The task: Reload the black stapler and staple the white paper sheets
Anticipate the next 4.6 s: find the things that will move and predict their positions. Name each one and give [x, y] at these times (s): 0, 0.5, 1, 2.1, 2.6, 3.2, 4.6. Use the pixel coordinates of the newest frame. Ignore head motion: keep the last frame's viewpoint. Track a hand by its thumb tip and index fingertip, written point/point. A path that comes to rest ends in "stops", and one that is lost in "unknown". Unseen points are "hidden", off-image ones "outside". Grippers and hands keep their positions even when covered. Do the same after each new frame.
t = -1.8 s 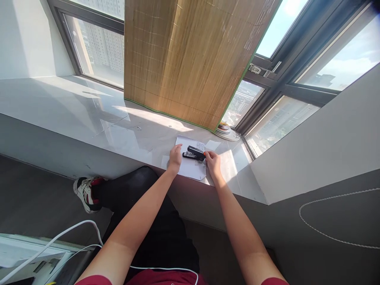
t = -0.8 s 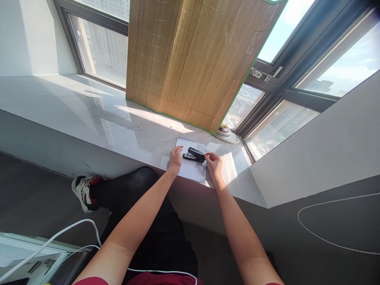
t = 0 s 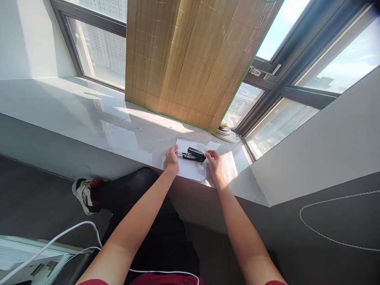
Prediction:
strip of staples: hidden hidden [183, 150] [183, 149] [188, 154] [198, 156] hidden
left hand: [174, 148]/[178, 145] [173, 145]/[179, 142] [176, 148]/[183, 144] [185, 147]/[186, 145] [194, 149]/[192, 149] [201, 156]/[197, 154] [174, 137]/[176, 145]
right hand: [205, 154]/[205, 153] [204, 156]/[204, 155] [207, 160]/[202, 158] [202, 157]/[204, 155] [205, 154]/[207, 152] [197, 160]/[196, 155] [212, 148]/[217, 151]

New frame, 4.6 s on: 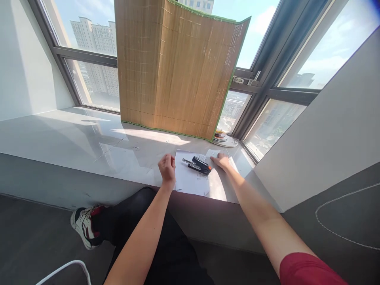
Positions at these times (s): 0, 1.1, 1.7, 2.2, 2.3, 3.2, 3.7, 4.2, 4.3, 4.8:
strip of staples: hidden hidden [178, 150] [179, 153] [180, 153] [185, 164] [186, 164] [188, 163] [189, 164] hidden
left hand: [170, 152]/[174, 159] [166, 149]/[170, 146] [177, 149]/[178, 146] [181, 151]/[182, 152] [181, 151]/[182, 153] [185, 166]/[188, 165] [186, 166]/[189, 166] [188, 165]/[189, 165] [187, 166]/[190, 166] [188, 167]/[193, 166]
right hand: [212, 156]/[217, 158] [216, 159]/[217, 160] [217, 159]/[216, 160] [199, 163]/[200, 158] [196, 165]/[197, 159] [197, 169]/[197, 163] [198, 169]/[198, 163] stops

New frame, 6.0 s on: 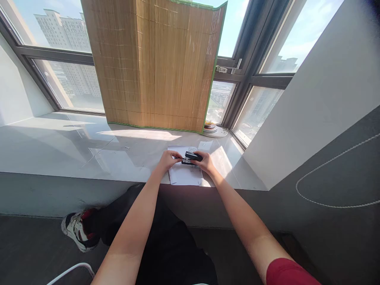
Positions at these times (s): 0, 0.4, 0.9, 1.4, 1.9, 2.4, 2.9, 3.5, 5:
black stapler: [192, 158] [195, 155] [192, 164] [186, 157] [187, 160] [214, 167] [210, 167] [209, 168] [205, 169]
left hand: [183, 159]/[183, 159] [182, 155]/[181, 155] [185, 167]/[188, 154] [173, 151]/[173, 144] [171, 157]/[170, 154] [197, 173]/[197, 165] [201, 174]/[199, 165] [205, 178]/[202, 166] [203, 176]/[198, 162]
right hand: [190, 161]/[192, 155] [193, 158]/[194, 152] [191, 167]/[190, 159] [187, 160]/[186, 152] [189, 161]/[187, 154] [217, 168]/[214, 162] [210, 169]/[207, 163] [210, 169]/[204, 163] [210, 170]/[200, 164]

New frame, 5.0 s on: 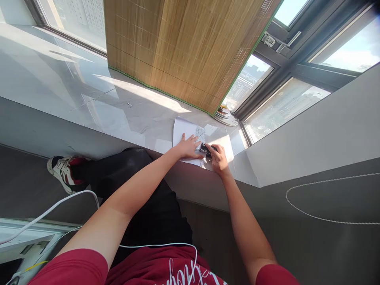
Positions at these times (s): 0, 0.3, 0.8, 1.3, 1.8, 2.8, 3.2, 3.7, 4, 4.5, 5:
black stapler: [206, 151] [206, 151] [205, 151] [205, 151] [214, 149] [185, 129] [204, 137] [206, 141] [206, 142] [190, 133] [148, 119]
white paper sheets: [189, 142] [189, 143] [189, 142] [188, 142] [187, 144] [188, 144] [205, 149] [205, 151] [204, 152] [190, 141] [148, 132]
left hand: [204, 158]/[202, 142] [204, 158]/[202, 143] [203, 158]/[202, 143] [203, 157]/[201, 142] [199, 150]/[201, 143] [174, 128]/[177, 124] [177, 129]/[179, 127] [185, 131]/[182, 131] [190, 147]/[182, 145] [196, 166]/[189, 159] unknown
right hand: [213, 153]/[205, 145] [212, 153]/[204, 145] [213, 155]/[203, 145] [210, 155]/[202, 145] [215, 151]/[216, 148] [186, 133]/[190, 133] [204, 138]/[208, 140] [219, 132]/[218, 130] [209, 133]/[211, 129] [193, 124]/[195, 121] [152, 109]/[157, 106]

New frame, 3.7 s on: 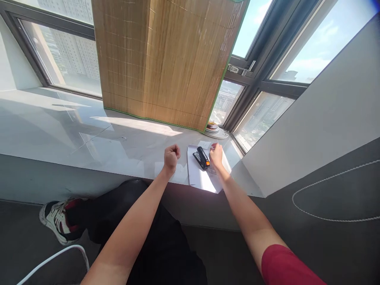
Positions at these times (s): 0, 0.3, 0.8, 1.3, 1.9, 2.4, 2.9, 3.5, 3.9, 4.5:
black stapler: [202, 158] [202, 159] [185, 154] [143, 148] [140, 147] [173, 152] stops
white paper sheets: [204, 169] [203, 169] [186, 161] [144, 159] [141, 159] [176, 164] stops
left hand: [179, 155]/[176, 156] [184, 171]/[177, 169] [191, 191]/[185, 184] unknown
right hand: [212, 148]/[211, 147] [203, 151]/[205, 146] [187, 145]/[188, 141] [146, 138]/[151, 134] [144, 143]/[139, 144] unknown

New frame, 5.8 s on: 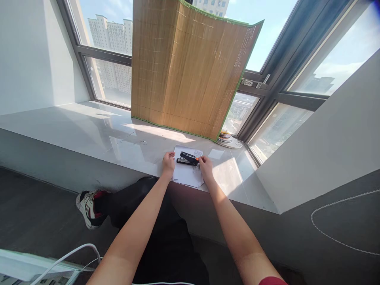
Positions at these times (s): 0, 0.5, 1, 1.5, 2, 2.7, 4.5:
strip of staples: hidden hidden hidden hidden hidden [169, 155] [212, 152]
left hand: [173, 157]/[174, 154] [172, 157]/[174, 154] [170, 155]/[172, 153] [168, 153]/[171, 152] [163, 149]/[175, 150] [162, 148]/[172, 143] [167, 149]/[172, 151]
right hand: [199, 156]/[198, 160] [199, 155]/[197, 158] [200, 156]/[199, 164] [191, 162]/[191, 158] [193, 163]/[189, 163] [194, 161]/[196, 158] [215, 151]/[214, 153]

